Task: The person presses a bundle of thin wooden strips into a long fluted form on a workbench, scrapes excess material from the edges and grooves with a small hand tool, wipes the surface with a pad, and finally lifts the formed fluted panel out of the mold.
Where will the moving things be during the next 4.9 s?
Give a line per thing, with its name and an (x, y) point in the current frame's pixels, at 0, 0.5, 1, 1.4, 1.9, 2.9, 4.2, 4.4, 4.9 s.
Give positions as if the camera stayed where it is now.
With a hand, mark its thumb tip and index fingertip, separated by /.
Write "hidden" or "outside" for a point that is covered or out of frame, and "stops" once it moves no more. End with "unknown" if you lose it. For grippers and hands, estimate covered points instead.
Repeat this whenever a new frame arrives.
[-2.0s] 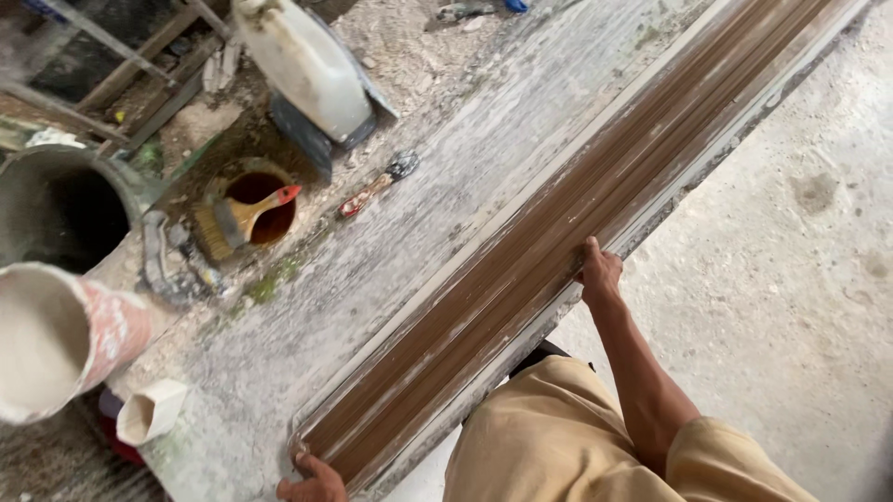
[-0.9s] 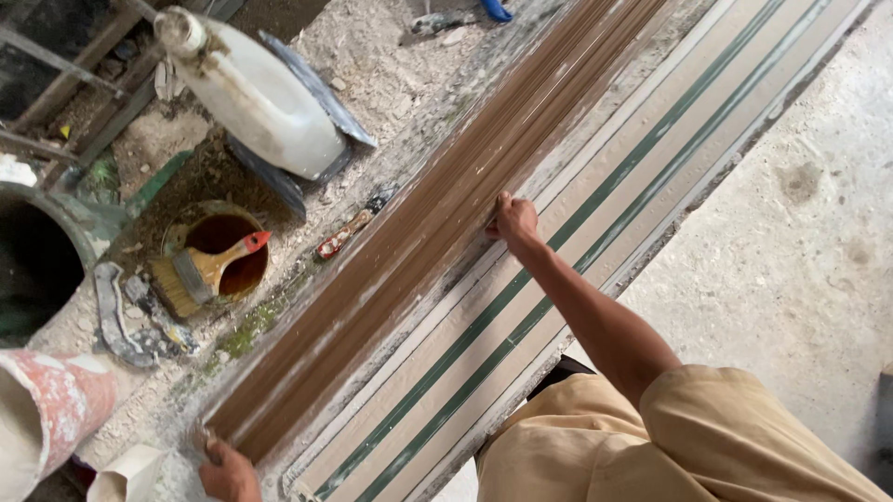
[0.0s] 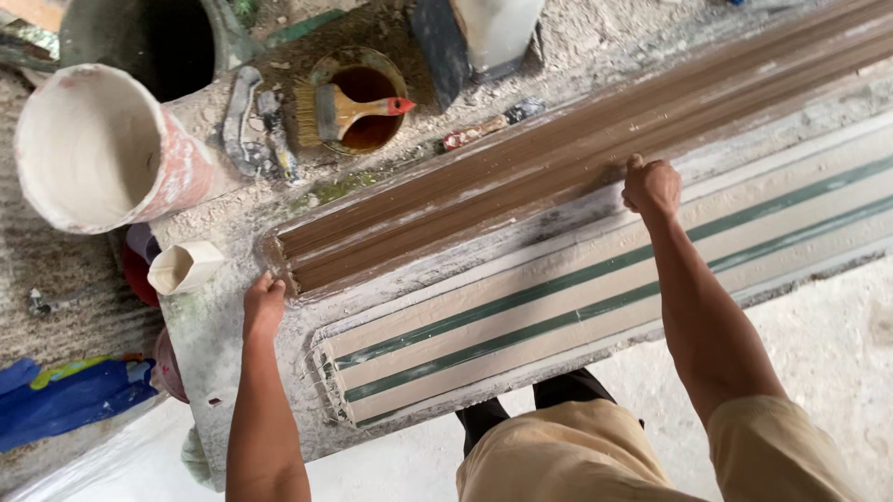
long brown fluted mold: (572, 151) (318, 310) stops
small scraper with red and white handle: (491, 125) (491, 125) (475, 174) (494, 328) (405, 429) (382, 420) (383, 409) (379, 405) (377, 404)
left hand: (286, 275)/(277, 265) (283, 301)/(275, 303) (294, 311)/(292, 307) (306, 300)/(299, 288) (346, 381)/(345, 368) (396, 365)/(388, 366) (370, 395)/(372, 393) (367, 393)/(372, 392) (363, 404)/(363, 401)
right hand: (633, 146)/(627, 177) (497, 122)/(485, 122) (490, 167)/(485, 148) (480, 345)/(492, 322) (407, 450)/(407, 417) (392, 448)/(380, 411) (380, 433)/(384, 400) (379, 425)/(382, 393) (377, 421)/(379, 394)

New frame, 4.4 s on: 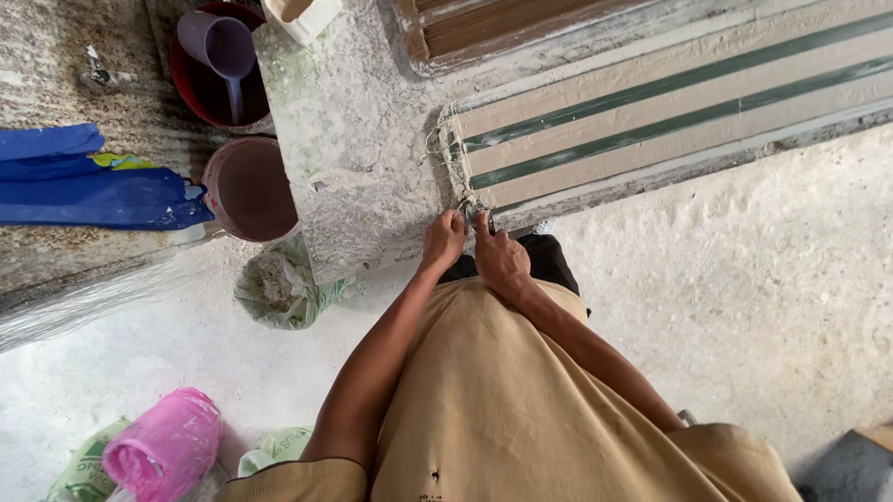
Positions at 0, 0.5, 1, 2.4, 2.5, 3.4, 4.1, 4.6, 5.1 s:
small scraper with red and white handle: (481, 219) (482, 216) (483, 205) (468, 190) (480, 210) (477, 215) (480, 218) (495, 235) (474, 203)
left hand: (460, 215)/(460, 219) (465, 217)/(463, 214) (485, 233)/(484, 232) (487, 227)/(481, 229) (488, 229)/(480, 229) (502, 168)/(483, 179) (479, 166)/(467, 171) (463, 188)/(453, 197) (433, 160)/(408, 140)
right hand: (481, 238)/(485, 208) (482, 231)/(483, 207) (487, 216)/(481, 199) (474, 220)/(471, 185) (474, 217)/(469, 187) (475, 238)/(478, 211) (500, 243)/(483, 212) (499, 246)/(492, 219) (474, 218)/(475, 190)

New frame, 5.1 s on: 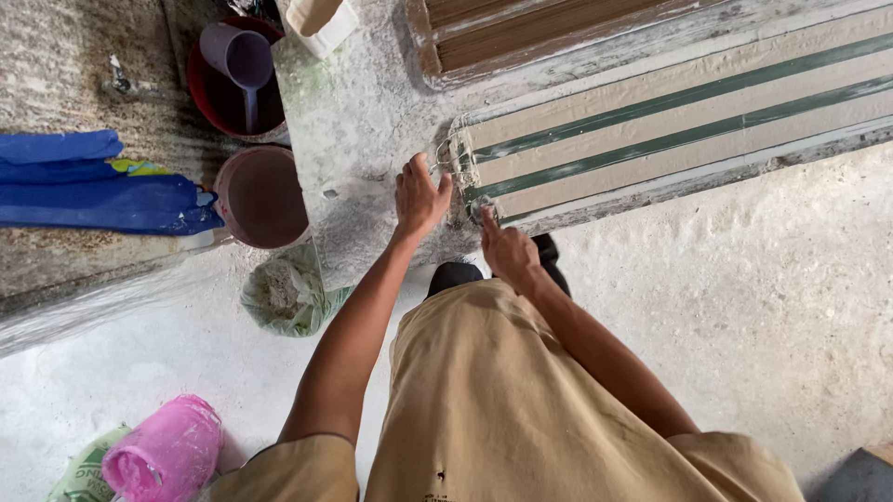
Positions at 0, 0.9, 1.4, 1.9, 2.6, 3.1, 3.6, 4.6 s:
small scraper with red and white handle: (486, 216) (478, 198) (481, 201) (484, 193) (476, 187) (486, 223) (481, 197) (477, 180)
left hand: (446, 174)/(422, 154) (517, 168)/(501, 182) (522, 171)/(506, 183) (527, 163)/(510, 179) (461, 136)/(454, 129) (456, 140)/(442, 127) (478, 157)/(468, 173) (502, 145)/(494, 150)
right hand: (485, 230)/(486, 204) (468, 218)/(474, 191) (470, 214)/(479, 188) (472, 206)/(479, 187) (476, 212)/(476, 188) (486, 231)/(484, 212) (478, 212)/(477, 187) (471, 193)/(473, 165)

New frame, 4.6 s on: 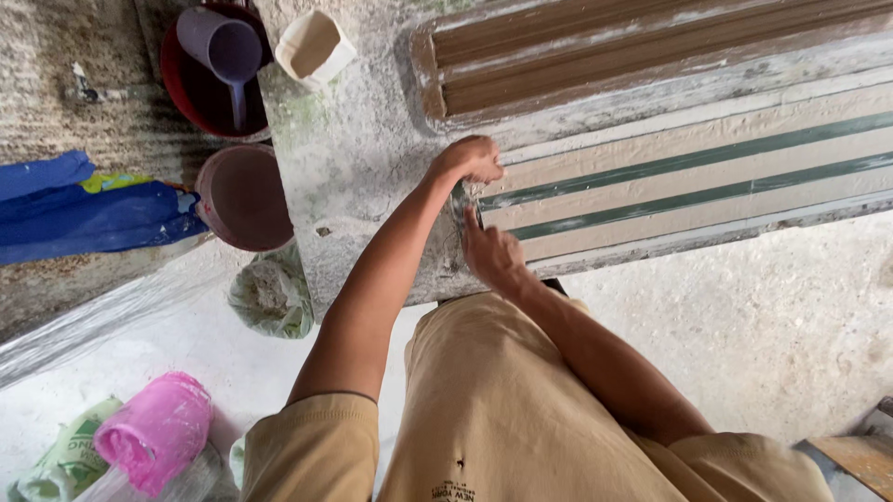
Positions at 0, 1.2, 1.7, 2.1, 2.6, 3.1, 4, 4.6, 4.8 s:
small scraper with red and white handle: (470, 212) (479, 209) (486, 297) (465, 243) (460, 201) (470, 212) (448, 179) (480, 268) (490, 297)
left hand: (499, 176)/(490, 177) (475, 168)/(462, 164) (489, 242)/(480, 245) (531, 240)/(529, 241) (540, 235)/(537, 232) (539, 240)/(539, 237) (534, 231)/(532, 230) (499, 227)/(507, 215) (462, 246)/(463, 235)
right hand: (464, 226)/(468, 195) (483, 226)/(479, 200) (501, 316)/(479, 284) (452, 268)/(465, 237) (450, 246)/(462, 214) (455, 236)/(462, 227) (435, 213)/(441, 176) (438, 271)/(431, 237) (501, 320)/(491, 290)

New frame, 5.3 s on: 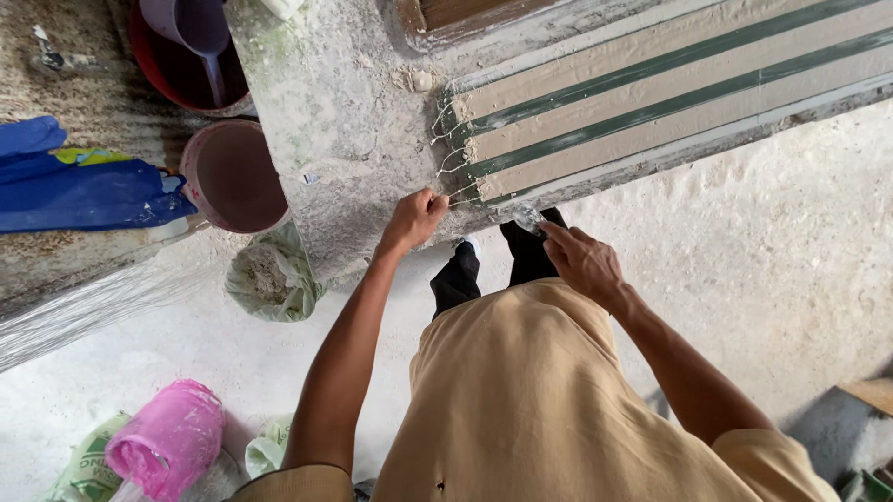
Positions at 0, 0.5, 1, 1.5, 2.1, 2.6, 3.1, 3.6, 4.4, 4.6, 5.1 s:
small scraper with red and white handle: (536, 223) (538, 199) (582, 212) (459, 223) (612, 178) (868, 103) outside outside outside outside outside
left hand: (445, 198)/(432, 207) (483, 193)/(437, 172) (417, 233)/(417, 249) (428, 204)/(418, 201) (514, 166)/(507, 153) (789, 100)/(804, 37) (779, 107)/(758, 38) (757, 109)/(742, 24) outside outside outside
right hand: (555, 243)/(547, 224) (556, 215)/(538, 197) (587, 224)/(582, 208) (472, 246)/(465, 220) (602, 187)/(610, 172) (876, 101)/(875, 93) outside outside outside outside outside

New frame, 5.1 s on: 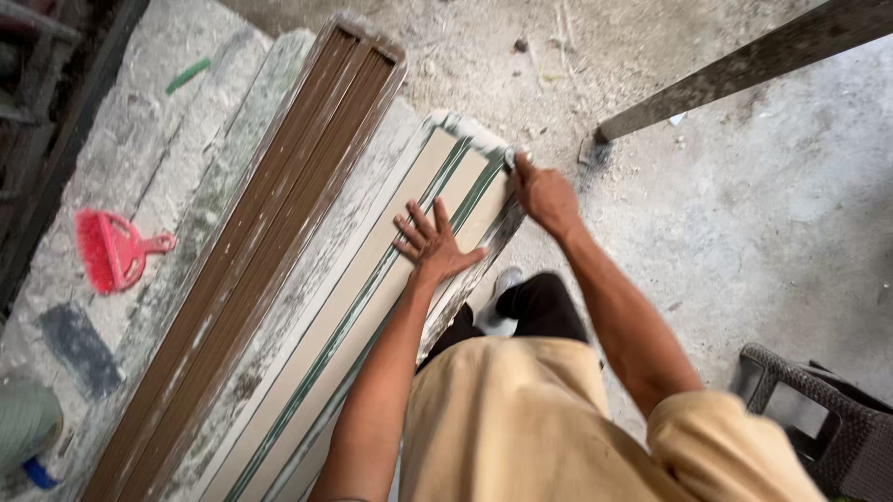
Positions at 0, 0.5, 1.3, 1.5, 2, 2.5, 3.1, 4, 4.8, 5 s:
small scraper with red and white handle: (513, 165) (509, 157) (440, 116) (502, 153) (447, 118) (433, 114) (460, 101) (509, 173) (437, 102) (418, 109)
left hand: (485, 254)/(431, 198) (482, 222)/(418, 185) (482, 194)/(405, 167) (484, 194)/(408, 166) (484, 198)/(407, 168) (482, 202)/(405, 173) (479, 206)/(401, 179) (477, 206)/(399, 177) (440, 196)/(369, 210) (405, 225)/(349, 267)
right hand: (518, 176)/(517, 167) (520, 168)/(513, 155) (456, 136)/(454, 128) (498, 160)/(484, 144) (453, 121)/(452, 120) (445, 115)/(438, 115) (444, 77)/(440, 95) (516, 183)/(504, 163) (448, 103)/(424, 101) (433, 113)/(408, 115)

